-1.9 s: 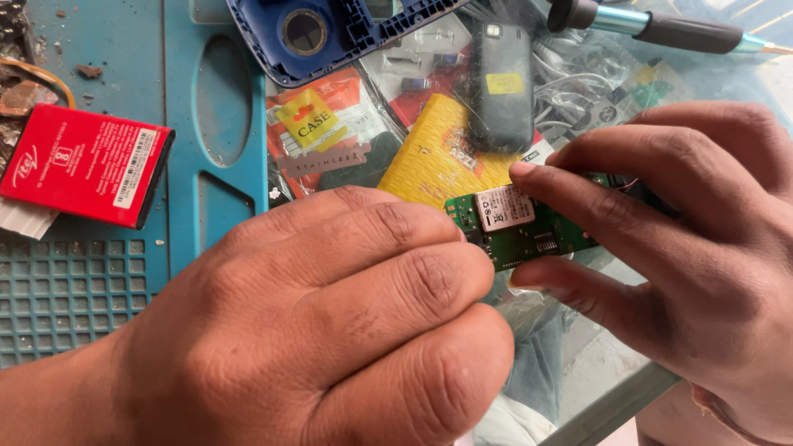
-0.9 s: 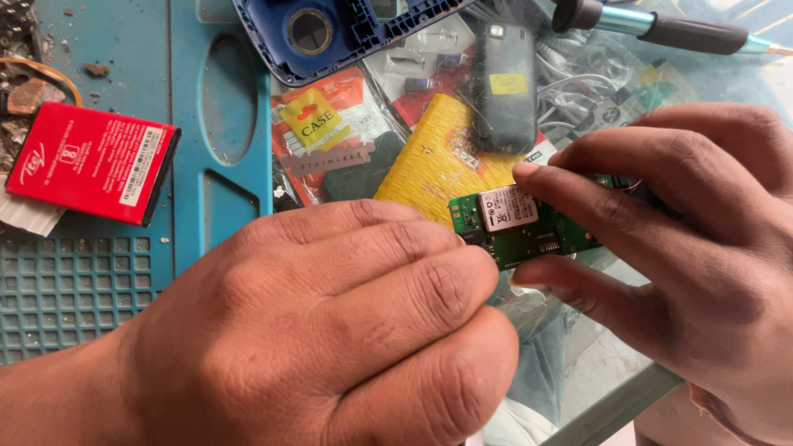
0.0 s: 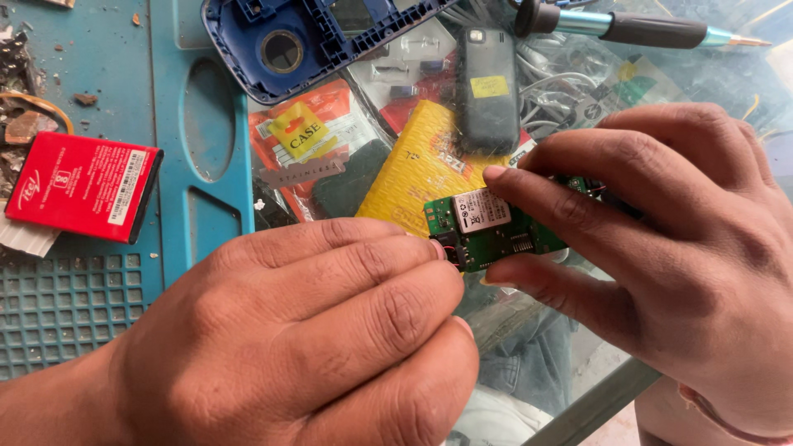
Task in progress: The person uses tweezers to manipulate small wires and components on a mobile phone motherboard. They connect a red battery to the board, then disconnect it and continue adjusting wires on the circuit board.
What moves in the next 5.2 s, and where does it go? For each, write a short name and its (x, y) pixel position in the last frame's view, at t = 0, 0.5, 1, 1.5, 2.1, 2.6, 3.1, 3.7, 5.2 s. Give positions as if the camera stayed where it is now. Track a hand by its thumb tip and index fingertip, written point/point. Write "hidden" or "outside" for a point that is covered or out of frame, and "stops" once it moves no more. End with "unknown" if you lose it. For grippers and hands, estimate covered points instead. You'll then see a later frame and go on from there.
left hand: (452, 359)/(451, 323) (442, 357)/(452, 319) (436, 357)/(449, 324) (436, 352)/(443, 321) (437, 362)/(441, 324) (439, 365)/(451, 317) (424, 361)/(437, 316) (422, 359)/(435, 325) (385, 384)/(388, 362)

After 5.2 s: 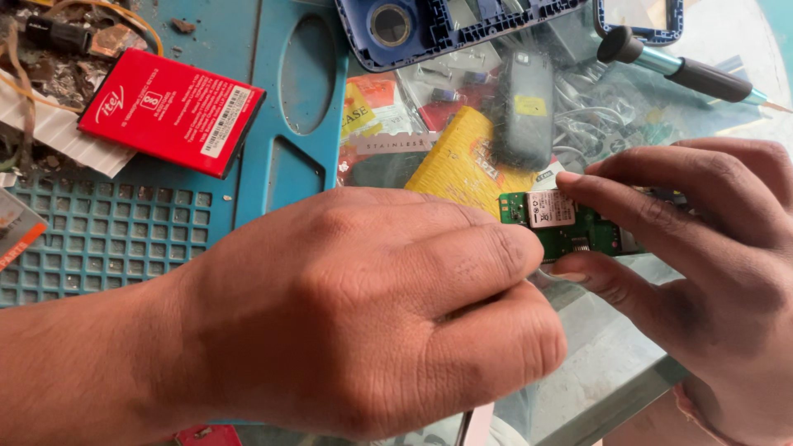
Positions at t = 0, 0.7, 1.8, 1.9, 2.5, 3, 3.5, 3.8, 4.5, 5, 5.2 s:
metal tweezers: (477, 425) (449, 430) hidden hidden hidden hidden hidden hidden hidden hidden hidden
left hand: (488, 344)/(503, 321) (494, 343)/(497, 329) (488, 366)/(478, 336) (488, 360)/(474, 334) (453, 347)/(459, 328) (475, 367)/(474, 330) (470, 371)/(472, 326) (482, 363)/(480, 317) (492, 365)/(475, 333) (492, 365)/(469, 335) (490, 360)/(473, 328)

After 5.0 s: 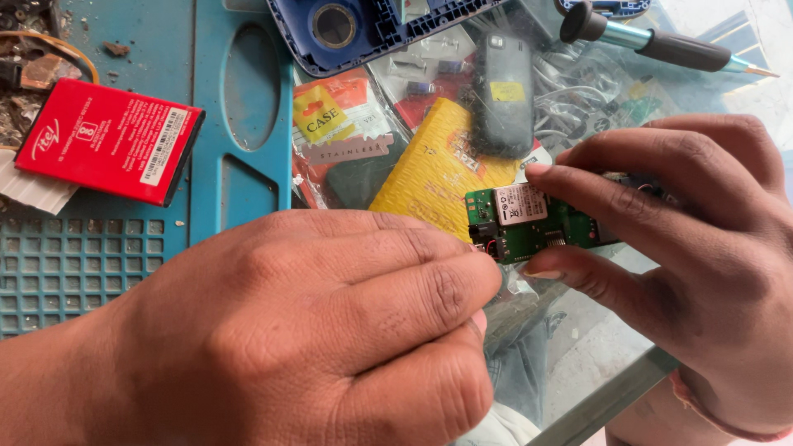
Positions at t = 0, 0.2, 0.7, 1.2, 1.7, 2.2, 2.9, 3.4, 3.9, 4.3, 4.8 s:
metal tweezers: hidden hidden hidden hidden (483, 255) (483, 257) (489, 261) (494, 262) (497, 267) stops
left hand: (452, 382)/(424, 352) (449, 376)/(427, 344) (452, 362)/(432, 332) (459, 375)/(437, 342) (455, 376)/(441, 333) (449, 371)/(449, 335) (458, 348)/(451, 331) (452, 359)/(460, 325) (461, 366)/(464, 334) (456, 367)/(452, 333) (455, 366)/(465, 337)

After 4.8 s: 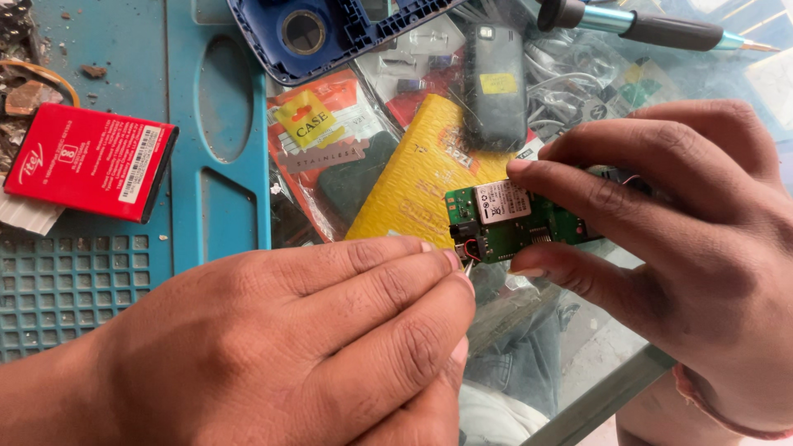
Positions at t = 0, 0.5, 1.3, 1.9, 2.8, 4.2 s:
metal tweezers: (468, 269) (468, 268) (464, 261) (465, 257) (463, 252) (463, 261)
left hand: (431, 367)/(440, 337) (441, 356)/(435, 335) (449, 355)/(445, 324) (452, 348)/(447, 326) (461, 328)/(418, 324) (443, 344)/(429, 319)

